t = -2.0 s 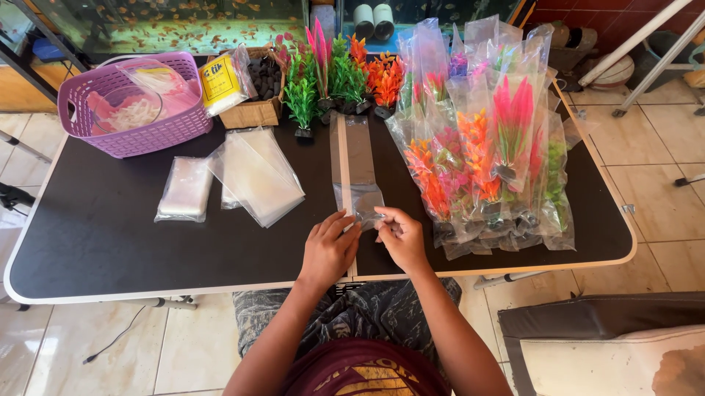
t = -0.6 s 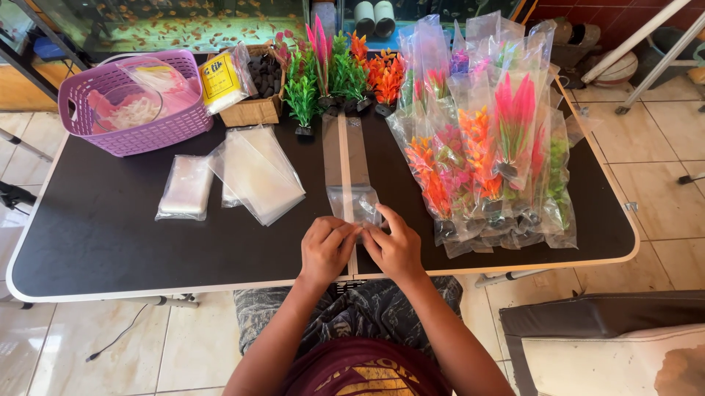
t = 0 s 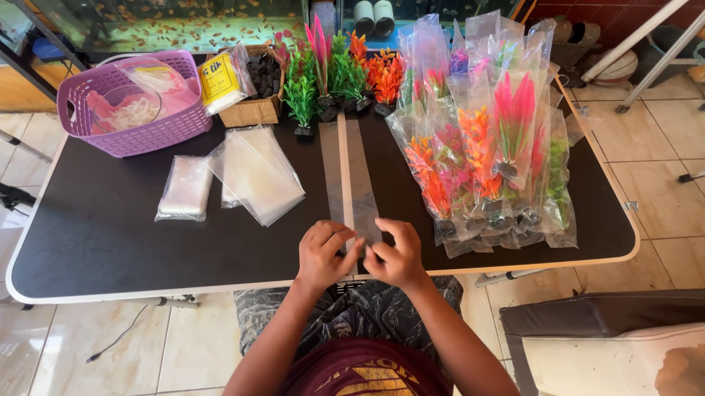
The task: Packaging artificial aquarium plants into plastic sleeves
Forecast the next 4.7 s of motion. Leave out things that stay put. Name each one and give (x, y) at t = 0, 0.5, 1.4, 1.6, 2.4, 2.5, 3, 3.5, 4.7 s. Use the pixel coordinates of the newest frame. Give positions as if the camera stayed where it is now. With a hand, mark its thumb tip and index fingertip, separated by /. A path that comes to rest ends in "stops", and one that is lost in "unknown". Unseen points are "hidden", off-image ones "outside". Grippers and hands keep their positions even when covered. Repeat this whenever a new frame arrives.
green artificial plant: (300, 102) (300, 102) (302, 104) (324, 136) (351, 200) (349, 197) (344, 195) (341, 199) (353, 212)
left hand: (363, 237)/(355, 237) (357, 237)/(352, 234) (348, 221)/(346, 226) (335, 215)/(323, 202) (358, 239)/(345, 215) (355, 235)/(344, 218) (342, 231)/(336, 221) (340, 232)/(330, 219) (338, 239)/(333, 229)
right hand: (368, 246)/(376, 253) (326, 158)/(338, 140) (307, 140)/(325, 106) (336, 176)/(352, 140) (348, 228)/(361, 202) (348, 225)/(359, 203) (351, 222)/(358, 204) (362, 213)/(369, 207) (404, 184)/(412, 184)

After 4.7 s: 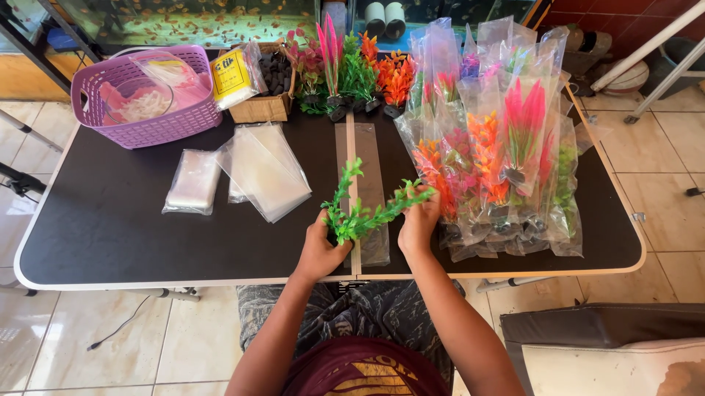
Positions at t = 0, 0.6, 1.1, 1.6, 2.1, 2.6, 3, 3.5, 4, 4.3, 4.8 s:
clear plastic sleeve: (360, 190) (360, 190) (360, 190) (360, 190) (360, 190) (360, 190) (360, 190) (360, 190) (359, 180) (366, 168) (366, 169)
green artificial plant: (359, 213) (354, 203) (365, 213) (373, 198) (376, 211) (365, 215) (361, 218) (382, 224) (404, 220) (403, 223) (399, 225)
left hand: (343, 239)/(338, 230) (346, 225)/(342, 220) (359, 234)/(352, 231) (355, 228)/(347, 204) (347, 223)/(353, 217) (333, 205)/(345, 200) (335, 203)/(346, 193) (342, 200)/(344, 194) (356, 242)/(353, 240) (367, 226)/(366, 225) (361, 229)/(363, 227)
right hand: (411, 188)/(419, 188) (378, 210)/(403, 183) (358, 213)/(373, 192) (375, 207)/(403, 186) (338, 234)/(341, 212) (361, 219)/(351, 206) (353, 227)/(354, 205) (368, 214)/(369, 195) (401, 201)/(399, 198) (401, 203)/(400, 203) (396, 207)/(395, 202)

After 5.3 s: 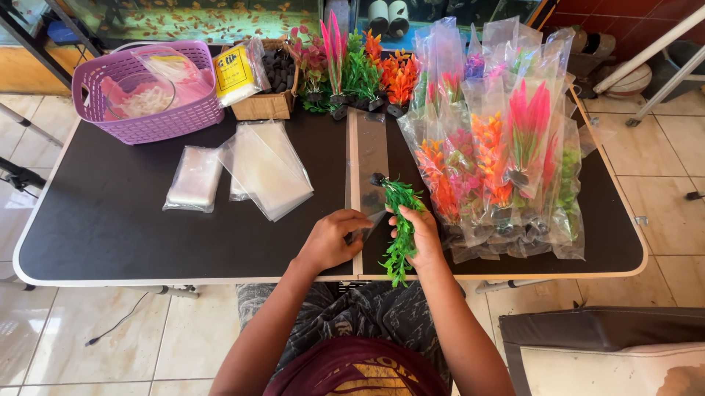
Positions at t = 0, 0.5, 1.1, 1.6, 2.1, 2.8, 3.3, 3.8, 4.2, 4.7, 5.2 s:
green artificial plant: (401, 225) (399, 226) (395, 251) (396, 249) (389, 248) (375, 246) (375, 243) (374, 245) (372, 242) (370, 237) (374, 237)
left hand: (359, 236)/(371, 227) (352, 210)/(357, 207) (352, 215)/(358, 209) (342, 204)/(344, 200) (358, 213)/(363, 211) (353, 213)/(361, 211) (352, 211)/(359, 211) (351, 210)/(354, 207) (354, 215)/(357, 214) (353, 212)/(357, 205) (361, 216)/(369, 211)
right hand: (399, 207)/(398, 200) (397, 210)/(398, 200) (388, 250)/(385, 227) (389, 243)/(388, 223) (383, 244)/(386, 222) (370, 240)/(381, 218) (365, 240)/(376, 215) (364, 250)/(370, 226) (367, 239)/(376, 211) (367, 224)/(379, 206) (373, 221)/(387, 204)

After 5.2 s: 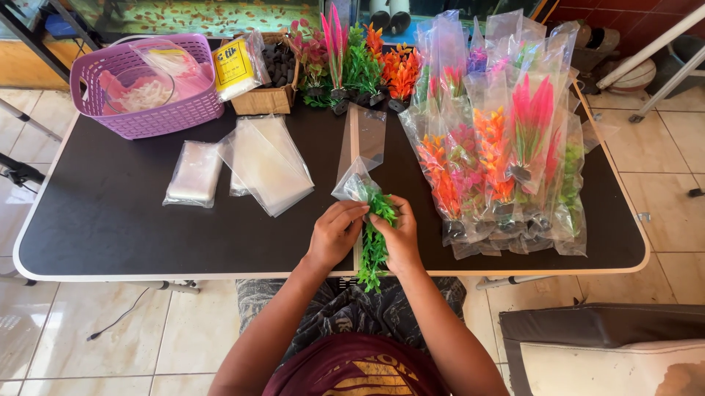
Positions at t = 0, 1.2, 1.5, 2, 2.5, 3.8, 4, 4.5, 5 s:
clear plastic sleeve: (359, 156) (351, 160) (357, 156) (365, 156) (352, 164) (334, 161) (341, 162) (346, 160) (340, 163)
green artificial plant: (374, 232) (355, 238) (357, 231) (362, 228) (355, 237) (354, 231) (354, 232) (358, 225) (357, 225)
left hand: (362, 211)/(370, 206) (341, 199)/(338, 192) (336, 191)/(319, 183) (346, 196)/(340, 193) (365, 194)/(368, 188) (357, 191)/(330, 165) (368, 205)/(341, 169) (346, 184)/(355, 181) (358, 191)/(352, 180)
right hand: (373, 216)/(388, 200) (362, 215)/(365, 207) (369, 215)/(380, 199) (382, 212)/(396, 196) (367, 218)/(380, 199) (356, 225)/(366, 205) (359, 223)/(369, 205) (360, 216)/(378, 196) (367, 214)/(375, 202)

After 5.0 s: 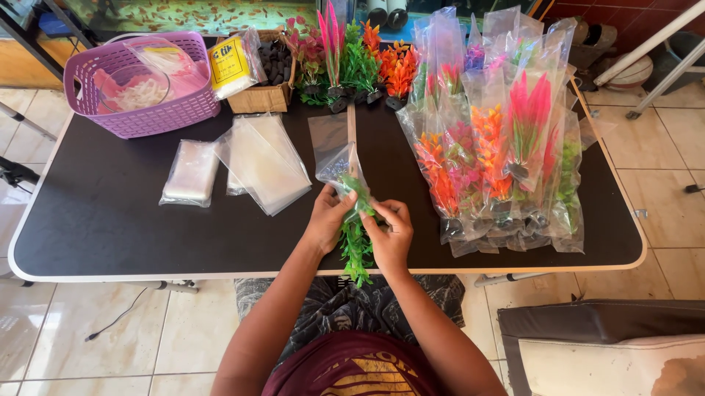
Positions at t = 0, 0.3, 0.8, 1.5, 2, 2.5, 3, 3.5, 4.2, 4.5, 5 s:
clear plastic sleeve: (337, 162) (336, 164) (335, 165) (331, 164) (336, 166) (342, 170) (343, 172) (342, 170) (344, 175) (343, 173) (350, 172)
green artificial plant: (355, 223) (357, 222) (356, 217) (356, 206) (354, 205) (358, 205) (358, 205) (356, 198) (354, 189) (351, 185) (355, 179)
left hand: (355, 190)/(350, 179) (362, 195)/(354, 185) (363, 193)/(353, 186) (367, 200)/(353, 186) (325, 148)/(327, 150) (345, 162)/(351, 171) (358, 174)/(343, 164) (353, 171)/(342, 169) (363, 180)/(347, 171) (362, 178)/(345, 170) (362, 174)/(353, 170)
right hand: (364, 212)/(373, 200) (365, 211)/(383, 209) (359, 214)/(362, 203) (344, 230)/(364, 196) (352, 233)/(363, 204) (355, 226)/(368, 197) (358, 223)/(366, 196) (362, 222)/(375, 190) (366, 220)/(381, 191) (372, 217)/(382, 196) (367, 220)/(380, 197)

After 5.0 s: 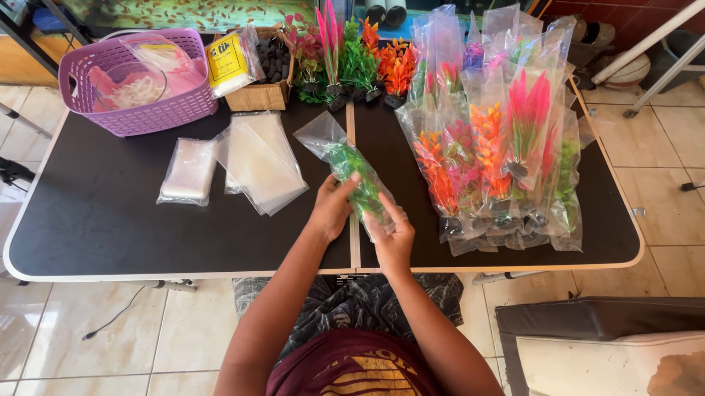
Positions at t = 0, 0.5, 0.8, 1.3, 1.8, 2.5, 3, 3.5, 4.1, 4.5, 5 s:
clear plastic sleeve: (348, 171) (352, 177) (353, 177) (355, 182) (353, 180) (347, 174) (325, 194) (325, 200) (328, 212) stops
green artificial plant: (354, 177) (352, 176) (351, 173) (354, 176) (350, 173) (338, 166) (308, 189) (304, 200) (312, 214) (312, 217) (318, 218)
left hand: (360, 172)/(351, 168) (347, 164)/(340, 161) (352, 165)/(343, 164) (345, 164)/(339, 162) (354, 172)/(337, 161) (328, 161)/(310, 148) (266, 169)/(259, 178) (262, 194)/(248, 186) (258, 206)/(240, 197) (260, 212)/(236, 197) (269, 210)/(251, 200)
right hand: (365, 218)/(378, 196) (362, 214)/(373, 208) (364, 215)/(363, 202) (380, 217)/(378, 205) (367, 214)/(373, 201) (383, 218)/(397, 198) (395, 210)/(397, 194) (410, 200)/(406, 199) (412, 202)/(415, 187) (419, 204)/(423, 186) (415, 201)/(421, 186)

